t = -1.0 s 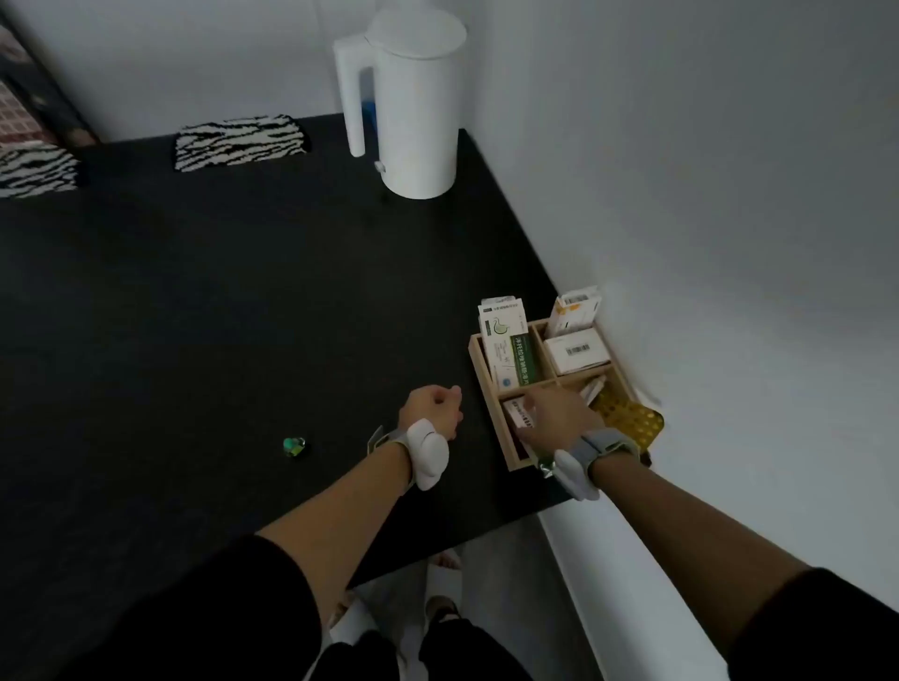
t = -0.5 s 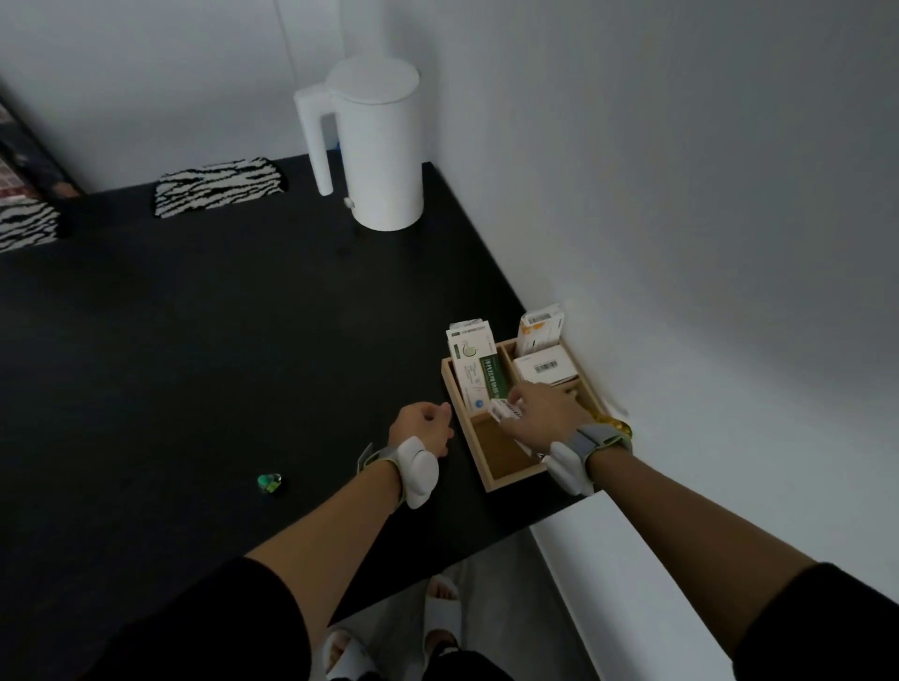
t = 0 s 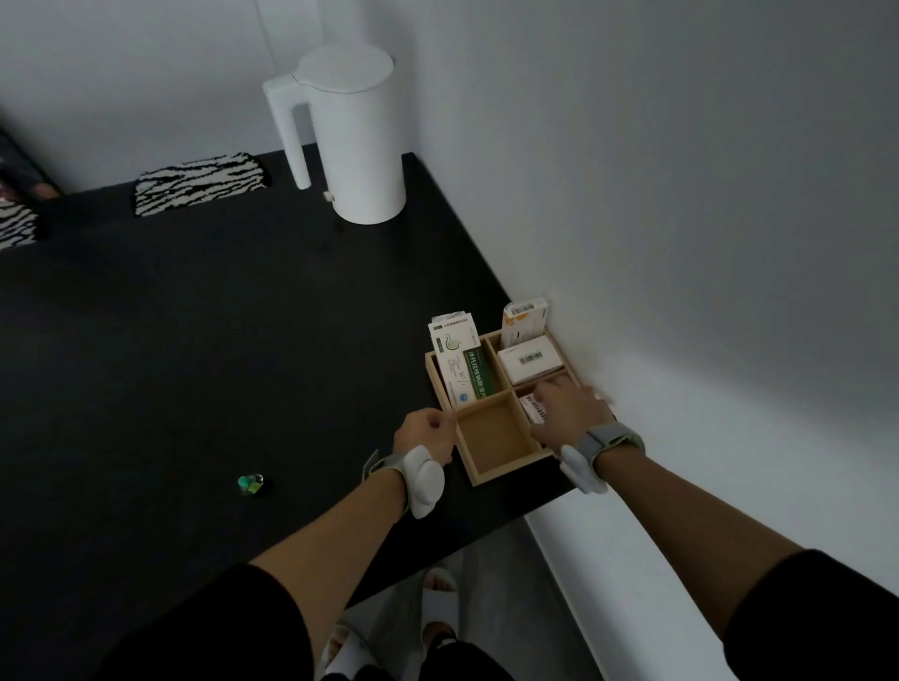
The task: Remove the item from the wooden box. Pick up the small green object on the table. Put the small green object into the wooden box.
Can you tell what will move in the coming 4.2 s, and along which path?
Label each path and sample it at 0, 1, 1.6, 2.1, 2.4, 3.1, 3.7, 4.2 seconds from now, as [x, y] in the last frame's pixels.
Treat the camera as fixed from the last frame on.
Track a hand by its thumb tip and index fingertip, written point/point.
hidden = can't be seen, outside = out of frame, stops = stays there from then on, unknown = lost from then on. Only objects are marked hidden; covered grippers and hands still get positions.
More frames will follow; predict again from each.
white and green packet: [535, 410] [555, 409] [555, 409] [555, 409] [555, 409] [555, 409] [555, 409] hidden
small green object: [250, 484] [250, 484] [254, 480] [304, 427] [405, 395] [488, 411] [490, 425] [484, 425]
left hand: [452, 407]/[457, 424] [175, 436]/[194, 440] [160, 505]/[181, 512] [232, 446]/[247, 456] [325, 407]/[336, 418] [436, 405]/[440, 418] [438, 410]/[440, 422] [408, 386]/[412, 393]
right hand: [527, 418]/[537, 403] [294, 410]/[294, 402] [249, 490]/[240, 485] [292, 438]/[291, 436] [391, 403]/[393, 397] [486, 413]/[482, 412] [488, 429]/[488, 420] [473, 379]/[483, 381]

